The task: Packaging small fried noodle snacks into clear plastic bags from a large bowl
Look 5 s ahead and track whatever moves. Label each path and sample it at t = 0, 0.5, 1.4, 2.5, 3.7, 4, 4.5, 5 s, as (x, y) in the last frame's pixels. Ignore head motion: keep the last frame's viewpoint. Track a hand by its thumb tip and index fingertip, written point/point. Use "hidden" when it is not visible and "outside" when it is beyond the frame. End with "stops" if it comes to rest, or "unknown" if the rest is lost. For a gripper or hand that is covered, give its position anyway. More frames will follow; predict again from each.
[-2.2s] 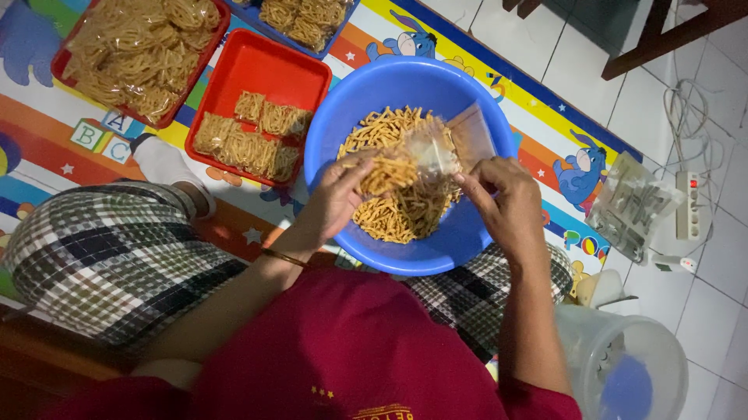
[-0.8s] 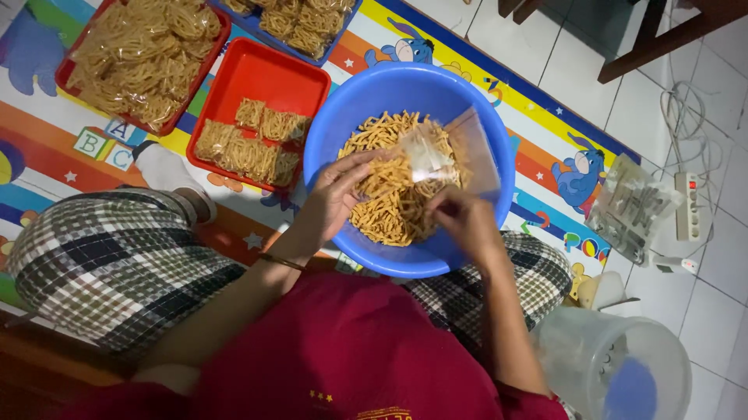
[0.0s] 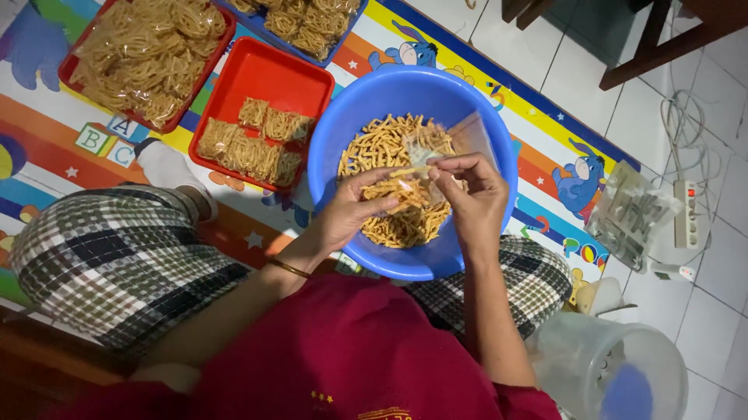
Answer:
clear plastic bag of noodle snacks: (395, 188) (393, 188) (375, 183) (381, 161) (395, 184) (396, 183) (395, 185) (390, 204)
fried noodle stick: hidden hidden hidden hidden (439, 150) (441, 159) (406, 170) hidden
left hand: (397, 203)/(399, 169) (399, 199)/(400, 165) (391, 194)/(391, 157) (372, 159)/(377, 141) (397, 201)/(400, 157) (396, 204)/(400, 159) (400, 200)/(404, 159) (393, 234)/(406, 205)
right hand: (423, 173)/(438, 164) (421, 171)/(431, 159) (404, 182)/(400, 170) (394, 195)/(391, 192) (451, 154)/(458, 148) (459, 160)/(463, 158) (433, 167)/(423, 161) (402, 192)/(398, 190)

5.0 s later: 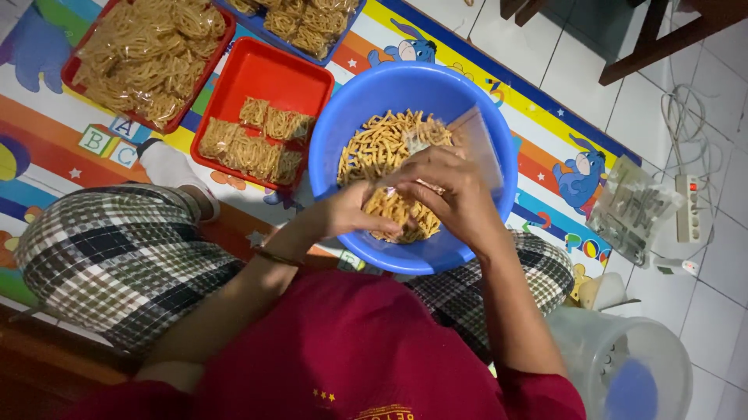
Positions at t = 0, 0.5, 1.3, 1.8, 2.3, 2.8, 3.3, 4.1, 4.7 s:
clear plastic bag of noodle snacks: (388, 201) (380, 176) (373, 165) (387, 179) (388, 188) (391, 201) (390, 205) (386, 207) (385, 180)
fried noodle stick: hidden hidden hidden (440, 210) (439, 169) hidden hidden hidden hidden
left hand: (392, 231)/(405, 201) (391, 198)/(398, 176) (385, 202)/(381, 164) (395, 222)/(395, 178) (391, 225)/(393, 179) (394, 234)/(400, 196) (400, 235)/(403, 203) (399, 218)/(410, 188) (381, 206)/(390, 184)
right hand: (400, 187)/(396, 185) (417, 169)/(412, 154) (386, 243)/(376, 229) (431, 225)/(426, 219) (446, 188)/(446, 175) (408, 189)/(405, 200) (401, 187)/(395, 188) (398, 200)/(395, 194) (417, 172)/(416, 147)

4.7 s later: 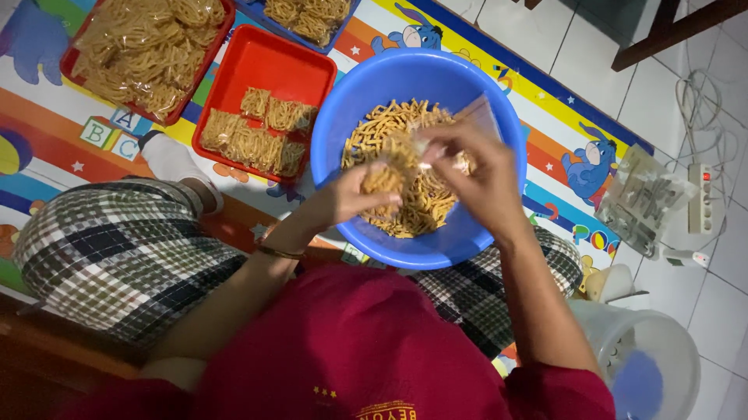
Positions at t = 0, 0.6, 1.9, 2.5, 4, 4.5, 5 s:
clear plastic bag of noodle snacks: (388, 173) (375, 160) (383, 168) (392, 186) (384, 158) (397, 189) (397, 212)
fried noodle stick: hidden hidden (412, 233) (418, 159) hidden hidden hidden
fried noodle stick: hidden hidden hidden hidden hidden (451, 155) (424, 199)
left hand: (384, 200)/(392, 177) (368, 188)/(369, 148) (365, 143)/(387, 151) (395, 218)/(399, 181) (396, 195)/(397, 158) (397, 226)/(410, 180) (388, 187)/(413, 180)
right hand: (421, 165)/(420, 139) (402, 239)/(397, 221) (413, 235)/(404, 228) (426, 171)/(414, 160) (424, 218)/(438, 212) (469, 154)/(471, 146) (437, 181)/(427, 185)

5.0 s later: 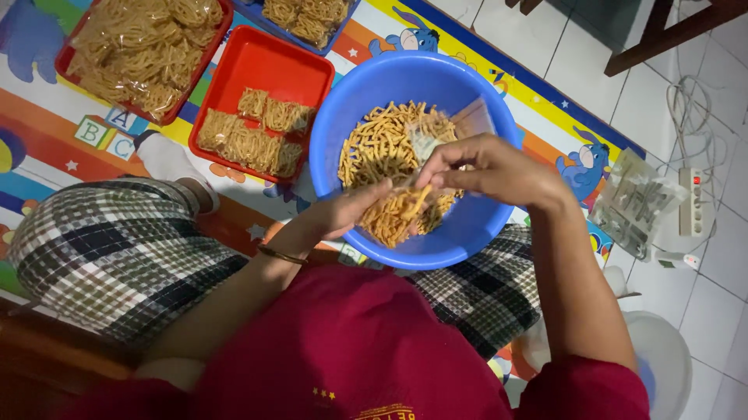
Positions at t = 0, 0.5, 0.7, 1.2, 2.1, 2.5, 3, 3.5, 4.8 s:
clear plastic bag of noodle snacks: (394, 212) (393, 212) (393, 215) (388, 219) (388, 213) (389, 217) (388, 219) (388, 184) (362, 136)
fried noodle stick: (421, 198) (445, 173) (425, 189) (423, 187) (419, 184) (409, 191) hidden hidden hidden
left hand: (385, 188)/(410, 180) (382, 174)/(419, 186) (381, 176)/(419, 199) (379, 173)/(418, 205) (379, 171)/(418, 201) (378, 172)/(418, 203) (380, 172)/(418, 206) (374, 159)/(406, 172) (367, 155)/(360, 108)
right hand: (434, 181)/(424, 185) (459, 154)/(459, 143) (437, 165)/(437, 158) (415, 197)/(416, 197) (418, 186)/(421, 165) (417, 193)/(417, 182) (411, 207)/(408, 217) (411, 206)/(410, 205) (408, 188)/(408, 180)

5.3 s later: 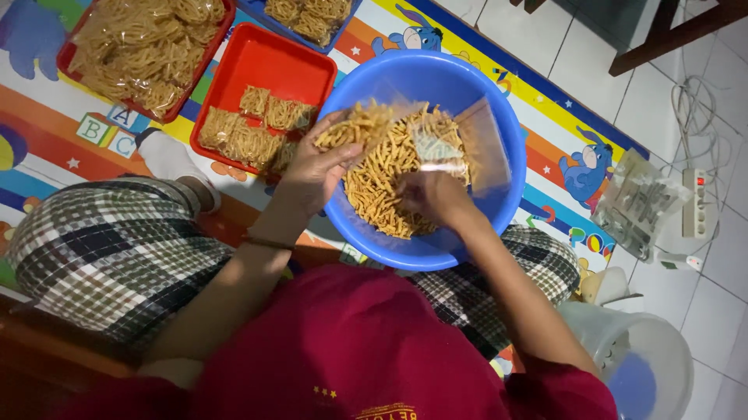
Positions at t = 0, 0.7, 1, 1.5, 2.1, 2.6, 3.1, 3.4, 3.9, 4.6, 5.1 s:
clear plastic bag of noodle snacks: (360, 127) (383, 156) (398, 175) (366, 141) (356, 136) (377, 168) (395, 183) (400, 185) (403, 190) (403, 202) (407, 206)
fried noodle stick: hidden hidden (451, 160) (407, 189) hidden hidden hidden hidden hidden hidden hidden
fried noodle stick: hidden hidden hidden hidden hidden hidden (444, 141) (429, 150) (426, 158) (444, 169) (453, 180)
left hand: (362, 145)/(352, 112) (389, 182)/(384, 151) (398, 189)/(399, 181) (375, 154)/(369, 97) (345, 153)/(350, 118) (346, 132)/(386, 127) (393, 206)/(399, 162) (398, 211)/(405, 169) (406, 210)/(415, 183) (392, 178)/(415, 177) (393, 180)/(420, 182)
right hand: (407, 205)/(404, 195) (404, 190)/(406, 176) (458, 158)/(463, 150) (418, 187)/(414, 181) (375, 176)/(383, 169) (398, 185)/(406, 172) (461, 136)/(462, 124) (439, 142)/(439, 136) (445, 142)/(443, 132) (460, 156)/(458, 144) (474, 166)/(472, 155)

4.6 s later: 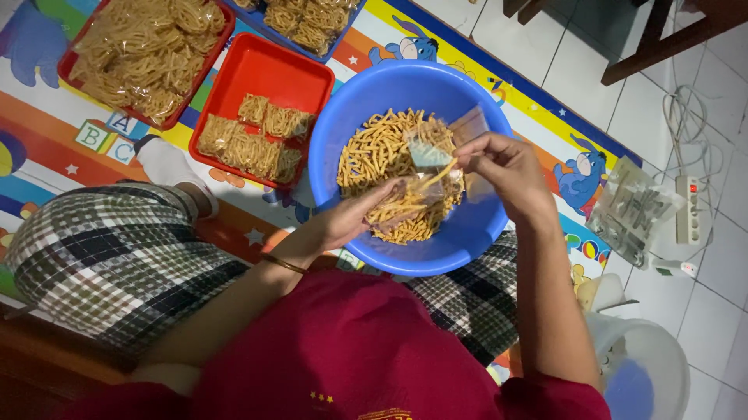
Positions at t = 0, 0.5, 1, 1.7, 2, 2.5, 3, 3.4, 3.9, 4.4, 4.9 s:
clear plastic bag of noodle snacks: (400, 207) (404, 210) (406, 216) (405, 220) (401, 224) (396, 223) (402, 230) (400, 244) (377, 264) (375, 269) (312, 197)
fried noodle stick: (439, 175) (449, 185) (456, 191) (443, 202) (425, 211) hidden hidden hidden hidden hidden hidden
left hand: (389, 183)/(412, 182) (390, 185)/(417, 188) (382, 190)/(413, 191) (391, 188)/(426, 203) (388, 190)/(427, 207) (385, 183)/(426, 212) (395, 248)/(412, 218) (397, 266)/(409, 232) (387, 278)/(381, 256) (384, 278)/(386, 257) (326, 203)/(327, 175)
right hand: (455, 162)/(454, 151) (469, 172)/(467, 161) (479, 178)/(477, 167) (460, 193)/(462, 183) (440, 209)/(443, 203) (424, 205)/(421, 203) (438, 215)/(440, 214) (432, 238)/(436, 235) (400, 265)/(395, 245) (400, 257)/(403, 259) (399, 206)/(400, 201)

